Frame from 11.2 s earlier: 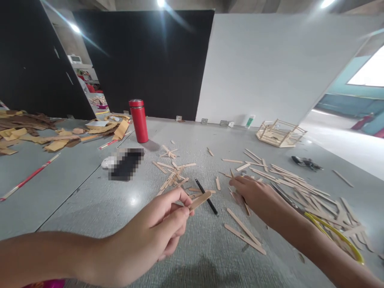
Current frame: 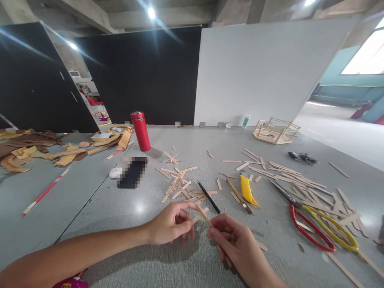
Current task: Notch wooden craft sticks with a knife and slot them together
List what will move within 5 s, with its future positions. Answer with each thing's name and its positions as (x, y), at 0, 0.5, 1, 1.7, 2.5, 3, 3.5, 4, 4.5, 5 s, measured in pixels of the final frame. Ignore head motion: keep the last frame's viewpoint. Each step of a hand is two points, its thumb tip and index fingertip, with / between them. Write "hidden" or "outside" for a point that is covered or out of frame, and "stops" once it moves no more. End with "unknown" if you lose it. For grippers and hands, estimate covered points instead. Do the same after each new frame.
notched wooden craft stick: (196, 218) (194, 208) (193, 214) (198, 220) (194, 227) (192, 226) (193, 223) (194, 219) (195, 215) (196, 216)
wooden craft stick with slot: (206, 218) (206, 226) (206, 235) (212, 213) (204, 224) (213, 241) stops
left hand: (195, 225)/(202, 208) (194, 216)/(195, 211) (192, 216)/(191, 220) (195, 221)/(196, 224) (193, 230)/(196, 229) (187, 223)/(190, 230) (187, 222)/(191, 228) (190, 220)/(194, 226) (191, 214)/(191, 213) (193, 215)/(193, 211)

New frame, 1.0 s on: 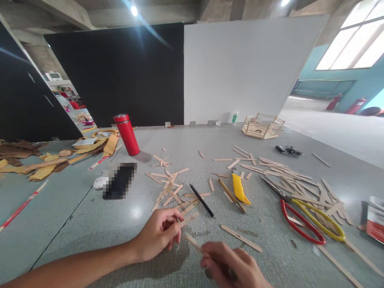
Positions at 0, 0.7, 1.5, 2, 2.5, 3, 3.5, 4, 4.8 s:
notched wooden craft stick: (185, 221) (190, 227) (186, 235) (183, 234) (185, 231) (186, 226) (187, 222) (188, 223) (187, 230)
wooden craft stick with slot: (197, 246) (201, 219) (194, 233) (220, 280) stops
plain wooden craft stick: hidden hidden hidden hidden hidden hidden (209, 205) (204, 202) (198, 226)
left hand: (183, 223)/(183, 227) (186, 229)/(188, 231) (185, 239)/(188, 237) (179, 232)/(182, 240) (179, 231)/(183, 237) (181, 228)/(186, 234) (182, 222)/(183, 221) (184, 222)/(184, 218) (188, 225)/(185, 230)
right hand: (210, 249)/(202, 248) (212, 222)/(208, 226) (200, 244)/(206, 252) (213, 232)/(202, 229) (233, 196)/(227, 197) (224, 202)/(210, 196) (221, 208)/(217, 214) (214, 208)/(212, 213) (202, 223)/(198, 224)

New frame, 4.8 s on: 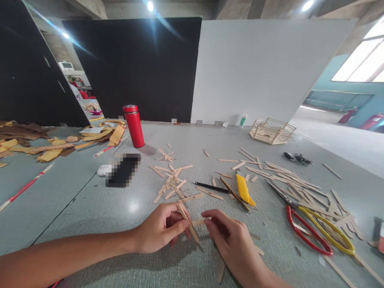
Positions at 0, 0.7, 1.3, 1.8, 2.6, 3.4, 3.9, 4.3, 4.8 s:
notched wooden craft stick: (190, 224) (189, 222) (182, 209) (183, 211) (185, 209) (193, 226) (196, 257) (201, 237) (195, 226)
plain wooden craft stick: (200, 222) (199, 222) (208, 202) (196, 220) (197, 219) (193, 227) (199, 232) (195, 236) (187, 226)
left hand: (191, 220)/(187, 225) (191, 220)/(188, 224) (184, 208)/(183, 213) (185, 206)/(186, 215) (186, 209)/(189, 218) (194, 232)/(194, 228) (200, 243)/(202, 250) (202, 242)/(204, 238) (200, 237)/(195, 236)
right hand: (205, 219)/(201, 220) (204, 229)/(201, 224) (216, 208)/(217, 216) (214, 238)/(204, 229) (214, 232)/(205, 231) (209, 238)/(200, 234) (209, 227)/(195, 219) (202, 216)/(202, 222) (199, 224)/(196, 227)

